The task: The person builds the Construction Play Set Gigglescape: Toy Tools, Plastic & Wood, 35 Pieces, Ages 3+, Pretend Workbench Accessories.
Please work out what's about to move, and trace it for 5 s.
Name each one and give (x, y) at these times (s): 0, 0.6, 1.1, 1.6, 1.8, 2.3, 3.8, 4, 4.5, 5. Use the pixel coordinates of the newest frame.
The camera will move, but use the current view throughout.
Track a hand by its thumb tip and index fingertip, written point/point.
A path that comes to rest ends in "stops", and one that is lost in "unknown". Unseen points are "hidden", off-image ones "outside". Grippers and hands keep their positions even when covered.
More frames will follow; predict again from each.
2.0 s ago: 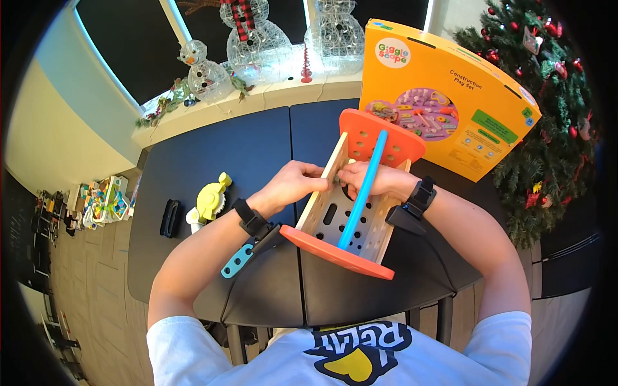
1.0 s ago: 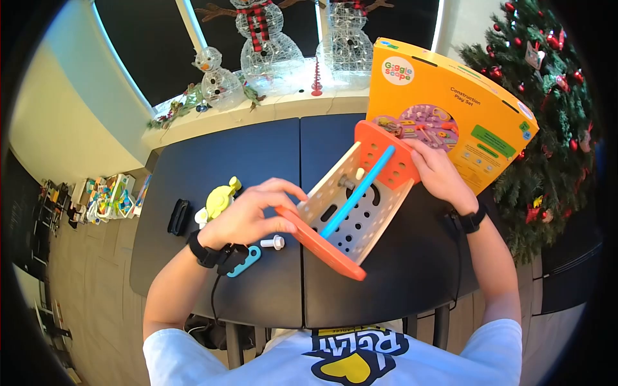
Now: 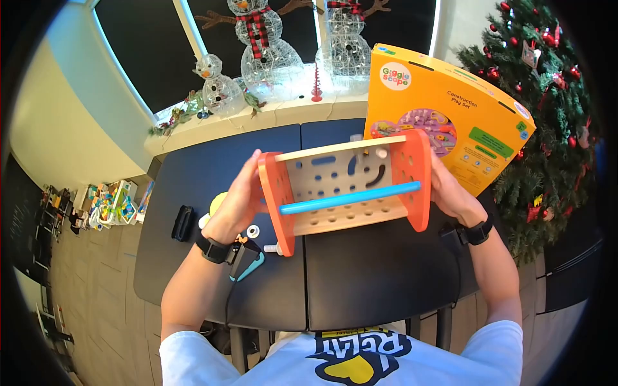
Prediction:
wooden toy toolbox workbench: (344, 188) (338, 166) (334, 181) stops
orange toy gear: (239, 239) (239, 239) (239, 239) (239, 239) (239, 239) (242, 248) (306, 225) (301, 230) (303, 243) (319, 230)
white round-headed toy peg: hidden hidden hidden (231, 237) (231, 237) hidden (254, 232) (280, 242) (304, 231) (319, 223)
left hand: (258, 149)/(283, 156) (276, 212)/(274, 152) (262, 222)/(270, 194) (232, 250)/(233, 234) (233, 260)/(244, 240) (238, 255)/(246, 240) (249, 243)/(247, 230) (277, 252)/(277, 235) (310, 251)/(296, 226) (317, 237)/(314, 190)
right hand: (432, 143)/(400, 150) (392, 200)/(403, 140) (389, 213)/(398, 155) (371, 221)/(363, 206) (322, 256)/(316, 249) (296, 261)/(292, 250) (318, 231)/(315, 216) (315, 239)/(313, 221) (316, 250)/(311, 230) (325, 236)/(324, 222)

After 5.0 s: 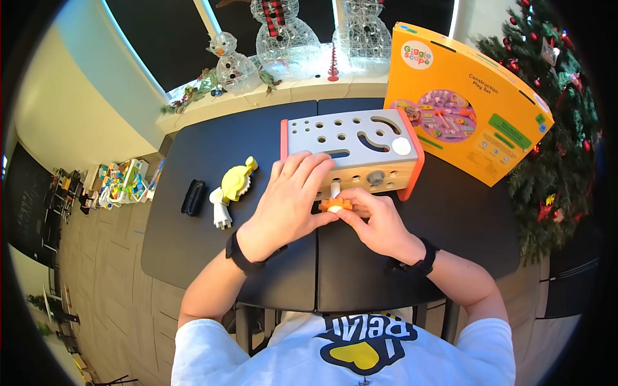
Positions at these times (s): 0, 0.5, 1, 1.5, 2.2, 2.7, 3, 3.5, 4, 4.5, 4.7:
wooden toy toolbox workbench: (351, 154) (352, 154) (354, 153) (353, 154) (352, 154) (352, 153) (329, 162) stops
orange toy gear: (336, 205) (338, 201) (344, 190) (343, 185) (341, 183) (337, 178) (318, 190) stops
white round-headed toy peg: (335, 198) (338, 194) (342, 194) (340, 190) (338, 188) (338, 184) (318, 195) stops
yellow toy circular saw: (235, 183) (235, 183) (235, 183) (235, 183) (235, 183) (235, 183) (235, 183) (236, 183) (228, 118) (281, 124) (283, 125)
left hand: (332, 213)/(332, 162) (333, 208)/(337, 156) (335, 203)/(330, 163) (337, 200)/(328, 163) (332, 194)/(327, 161) (330, 188)/(330, 155) (275, 159)/(274, 147) (227, 209)/(215, 194) (230, 130)/(215, 112) (285, 131)/(283, 95) (284, 132)/(284, 98)
right hand: (341, 212)/(340, 197) (345, 209)/(343, 194) (345, 198)/(343, 187) (344, 194)/(342, 181) (346, 196)/(348, 175) (377, 157)/(381, 137) (376, 161)/(375, 131) (373, 171)/(371, 137) (371, 174)/(371, 141) stops

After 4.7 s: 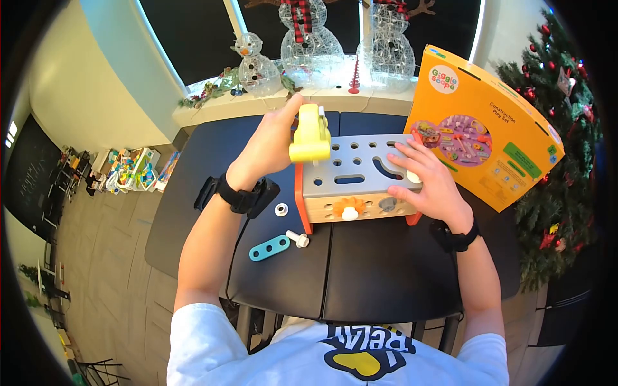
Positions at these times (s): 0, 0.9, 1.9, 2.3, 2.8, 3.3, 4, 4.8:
wooden toy toolbox workbench: (359, 179) (359, 179) (352, 196) (359, 193) (363, 189) (372, 189) (368, 170) (357, 178)
orange toy gear: (349, 207) (349, 207) (376, 217) (378, 217) (382, 215) (377, 216) (362, 171) (341, 144)
white round-headed toy peg: (350, 213) (350, 213) (380, 223) (382, 222) (386, 220) (383, 220) (368, 171) (339, 136)
white threaded toy bolt: (297, 238) (297, 238) (301, 193) (301, 186) (316, 179) (316, 179) (302, 164) (310, 177)
white toy nut: (281, 209) (281, 209) (281, 209) (281, 209) (281, 209) (281, 208) (284, 198) (278, 190)
yellow toy circular saw: (311, 134) (316, 132) (369, 147) (369, 146) (366, 144) (356, 145) (310, 95) (308, 118)
left hand: (313, 141)/(316, 108) (288, 161)/(281, 145) (288, 203)/(294, 194) (288, 192)/(294, 185) (308, 182)/(301, 174) (284, 211)/(281, 196) (284, 206)/(288, 192) (276, 199)/(280, 180)
right hand: (389, 192)/(393, 159) (396, 190)/(396, 158) (415, 189)/(408, 155) (416, 189)/(408, 154) (416, 189)/(408, 155) (385, 239)/(372, 193) (382, 185)/(340, 146) (358, 169)/(318, 137)

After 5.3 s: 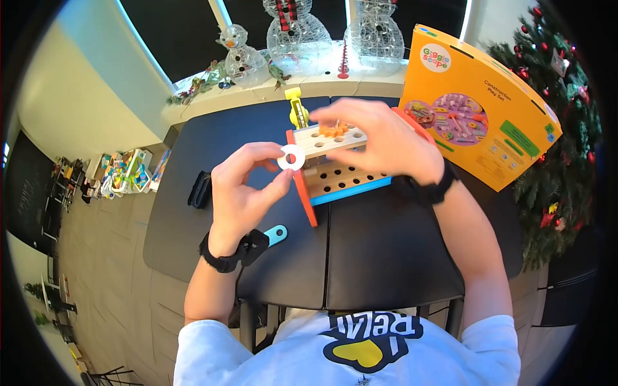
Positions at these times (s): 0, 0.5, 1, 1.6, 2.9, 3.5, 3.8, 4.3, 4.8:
white toy nut: (291, 157) (329, 160) (336, 173) (319, 169) (316, 169) stops
left hand: (288, 172)/(282, 152) (322, 173)/(316, 158) (276, 157)/(274, 156) (293, 173)/(291, 170) stops
right hand: (336, 158)/(315, 118) (327, 175)/(322, 146) (335, 183)/(333, 171) (325, 172)/(311, 157) (317, 167)/(314, 165) (317, 169)/(312, 166) (320, 169)/(315, 165) (319, 173)/(310, 164) (322, 177)/(313, 168)

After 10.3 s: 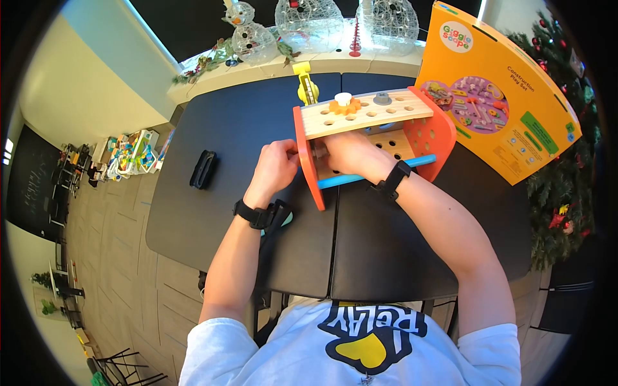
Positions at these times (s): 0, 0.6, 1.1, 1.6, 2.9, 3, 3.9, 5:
wooden toy toolbox workbench: (372, 138) (372, 138) (372, 138) (372, 138) (372, 138) (372, 138) (372, 140) (359, 117)
orange toy gear: (345, 106) (345, 106) (345, 106) (345, 106) (345, 106) (345, 106) (345, 108) (349, 139)
white round-headed toy peg: (343, 98) (343, 98) (343, 98) (343, 98) (343, 98) (343, 98) (343, 99) (351, 144)
yellow toy circular saw: (306, 86) (306, 86) (306, 86) (306, 86) (306, 86) (306, 86) (306, 87) (309, 64)
left hand: (298, 153)/(300, 149) (298, 153)/(301, 149) (298, 153)/(301, 149) (297, 152)/(302, 148) (300, 153)/(300, 148) (301, 154)/(299, 151) (299, 108)/(316, 125) (308, 155)/(281, 99)
right hand: (329, 158)/(317, 143) (327, 159)/(318, 143) (322, 163)/(315, 143) (322, 162)/(313, 144) (320, 154)/(315, 146) (323, 155)/(318, 148) (426, 86)/(408, 97) (429, 99)/(420, 83)

